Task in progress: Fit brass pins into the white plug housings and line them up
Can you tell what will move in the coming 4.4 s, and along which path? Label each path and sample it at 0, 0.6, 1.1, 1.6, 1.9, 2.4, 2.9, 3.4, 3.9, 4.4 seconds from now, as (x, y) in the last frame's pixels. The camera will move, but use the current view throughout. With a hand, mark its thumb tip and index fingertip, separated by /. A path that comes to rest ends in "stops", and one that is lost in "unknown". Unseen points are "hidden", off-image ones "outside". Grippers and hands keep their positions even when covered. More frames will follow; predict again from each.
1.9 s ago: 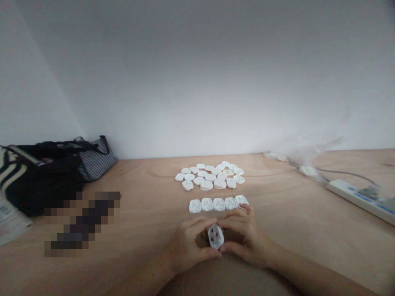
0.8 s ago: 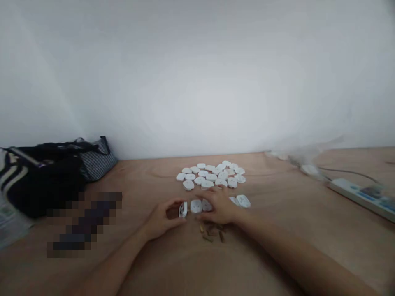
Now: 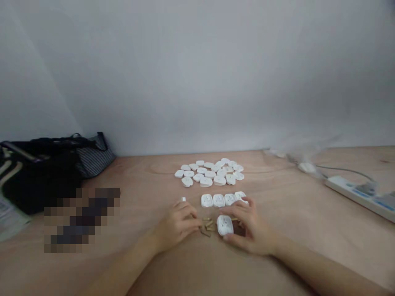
white plug housing: (225, 225) (223, 228) (219, 229) (220, 229) (220, 229) (221, 224) (220, 227) (218, 230) stops
brass pin: hidden (208, 221) (214, 225) (217, 229) (217, 229) (217, 227) (216, 229) (213, 231) stops
brass pin: hidden hidden hidden hidden hidden hidden (206, 220) (214, 223) stops
left hand: (197, 225)/(202, 226) (204, 223)/(207, 227) (212, 224)/(218, 225) (215, 229)/(221, 229) (215, 231)/(222, 231) (203, 235)/(204, 234) (200, 220)/(202, 224) (211, 224)/(215, 226) (211, 225)/(213, 229) (216, 232)/(218, 220)
right hand: (227, 240)/(219, 214) (221, 247)/(216, 220) (215, 248)/(211, 221) (215, 250)/(213, 222) (216, 247)/(213, 222) (219, 241)/(217, 217) (219, 241)/(222, 216) (217, 248)/(218, 220) (217, 248)/(218, 221) (216, 248)/(219, 217)

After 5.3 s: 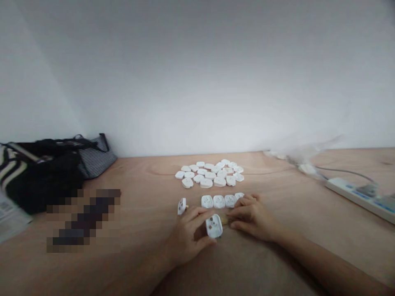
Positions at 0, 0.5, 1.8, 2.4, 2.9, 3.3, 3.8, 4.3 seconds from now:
white plug housing: (214, 226) (215, 228) (214, 229) (211, 197) (191, 204) stops
white plug housing: (207, 201) (207, 201) (207, 201) (207, 201) (207, 201) (207, 202) (227, 221) (226, 226)
brass pin: hidden (229, 211) (218, 227) hidden hidden hidden hidden hidden
left hand: (215, 240)/(217, 213) (218, 244)/(218, 216) (219, 247)/(217, 217) (209, 244)/(208, 230) (210, 257)/(219, 242) (203, 236)/(209, 231) (208, 231)/(217, 219) (208, 232)/(219, 226)
right hand: (232, 225)/(230, 221) (233, 213)/(228, 211) (219, 251)/(212, 214) (211, 203)/(211, 192) (193, 214)/(195, 192) (206, 212)/(209, 198) (226, 236)/(226, 218) (226, 243)/(224, 223)

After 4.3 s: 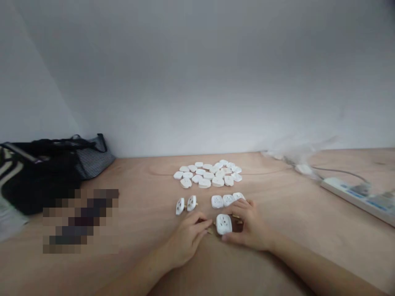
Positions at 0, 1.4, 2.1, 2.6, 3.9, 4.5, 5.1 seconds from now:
white plug housing: (224, 224) (219, 231) (219, 235) (220, 234) (222, 234) (225, 227) (220, 233)
brass pin: (212, 222) (217, 229) (216, 233) (217, 233) hidden (221, 227) (217, 234)
left hand: (207, 230)/(217, 224) (211, 233)/(222, 233) (207, 235)/(219, 235) (209, 236)/(219, 234) (215, 249)/(223, 235) (204, 229)/(206, 230) (209, 224)/(211, 230)
right hand: (224, 240)/(223, 221) (219, 252)/(215, 226) (219, 257)/(215, 228) (220, 257)/(216, 228) (222, 255)/(219, 229) (225, 244)/(222, 221) (221, 256)/(217, 226)

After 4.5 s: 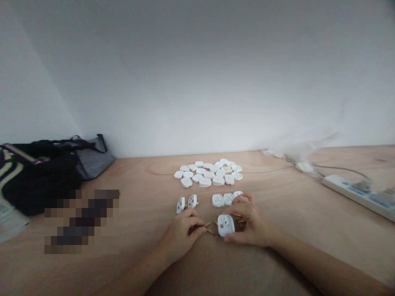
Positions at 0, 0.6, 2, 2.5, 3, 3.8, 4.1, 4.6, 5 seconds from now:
white plug housing: (226, 225) (222, 232) (209, 219) (212, 224) (213, 226) (214, 226) (213, 224) (217, 227) (220, 212)
brass pin: (222, 226) (218, 233) (205, 220) (208, 226) (210, 228) (211, 228) (210, 226) (214, 229) (217, 213)
brass pin: (207, 224) (213, 224) (207, 214) (209, 219) (210, 221) (211, 220) (210, 219) (215, 212) (219, 207)
brass pin: hidden hidden hidden (222, 219) (220, 222) (216, 223) (217, 224) (220, 226) (223, 211)
left hand: (205, 228)/(207, 229) (210, 223)/(212, 229) (208, 230)/(208, 206) (210, 236)/(213, 215) (213, 239)/(215, 217) (217, 240)/(215, 216) (215, 236)/(214, 214) (219, 242)/(222, 224) (215, 244)/(211, 225)
right hand: (226, 243)/(223, 219) (222, 255)/(218, 225) (225, 226)/(220, 220) (227, 223)/(227, 225) (223, 222)/(219, 224) (222, 236)/(218, 207) (220, 244)/(214, 224) (220, 249)/(215, 218) (221, 222)/(220, 205)

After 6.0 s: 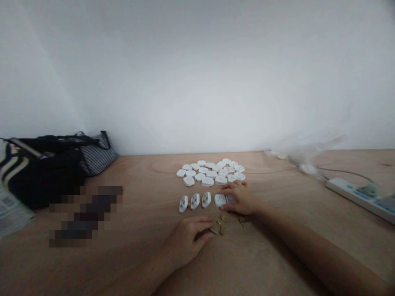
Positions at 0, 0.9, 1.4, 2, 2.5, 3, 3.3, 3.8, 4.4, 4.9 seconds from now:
white plug housing: (220, 200) (225, 225) (225, 225) (233, 214) (230, 220) (225, 229) (224, 231) (224, 226) (220, 231) (214, 225)
brass pin: (212, 231) (219, 226) (220, 226) (228, 215) (226, 219) (220, 230) (219, 232) (219, 225) (214, 231) (209, 227)
brass pin: hidden hidden hidden (220, 225) (216, 222) (219, 220) (219, 224) (217, 223) (216, 223) (210, 220)
left hand: (212, 234)/(219, 228) (218, 227)/(216, 232) (220, 233)/(225, 223) (221, 240)/(224, 236) (213, 220)/(214, 226) (215, 222)/(219, 223) (218, 223)/(219, 222) (226, 249)/(223, 214) (221, 245)/(221, 221) (214, 236)/(214, 217)
right hand: (222, 208)/(219, 196) (226, 241)/(222, 221) (225, 241)/(222, 218) (232, 225)/(232, 205) (231, 232)/(228, 212) (226, 247)/(220, 223) (224, 249)/(218, 223) (226, 242)/(219, 216) (224, 257)/(218, 217) (225, 232)/(221, 229)

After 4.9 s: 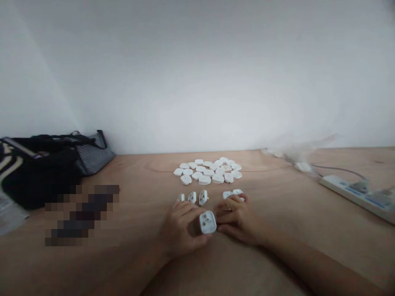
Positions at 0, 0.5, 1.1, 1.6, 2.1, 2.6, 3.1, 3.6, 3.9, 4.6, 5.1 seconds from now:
white plug housing: (207, 222) (213, 226) (213, 225) (213, 224) (219, 216) (212, 196) stops
white plug housing: (228, 195) (228, 195) (228, 195) (228, 195) (228, 195) (228, 195) (226, 201) (224, 216) (225, 215) (220, 220) (219, 222)
brass pin: (204, 224) (209, 228) (210, 228) (211, 226) (217, 219) hidden hidden hidden hidden hidden hidden
brass pin: (204, 217) (210, 220) (210, 219) (210, 219) (217, 212) hidden hidden hidden hidden hidden hidden
brass pin: hidden (220, 215) (216, 223) (216, 223) (221, 214) hidden hidden hidden hidden hidden hidden
left hand: (209, 232)/(209, 215) (215, 239)/(214, 219) (217, 237)/(214, 219) (220, 236)/(214, 218) (220, 241)/(206, 218) (217, 249)/(222, 224) (218, 250)/(224, 220) (213, 229)/(216, 223) (210, 220)/(212, 225) (210, 222)/(217, 223) (216, 227)/(220, 226)
right hand: (219, 229)/(215, 226) (225, 213)/(225, 218) (220, 224)/(216, 226) (220, 239)/(215, 204) (221, 229)/(219, 211) (212, 204)/(210, 191) (229, 209)/(225, 197) (229, 229)/(224, 211) (228, 226)/(225, 211) (224, 235)/(218, 215) (221, 237)/(217, 217)

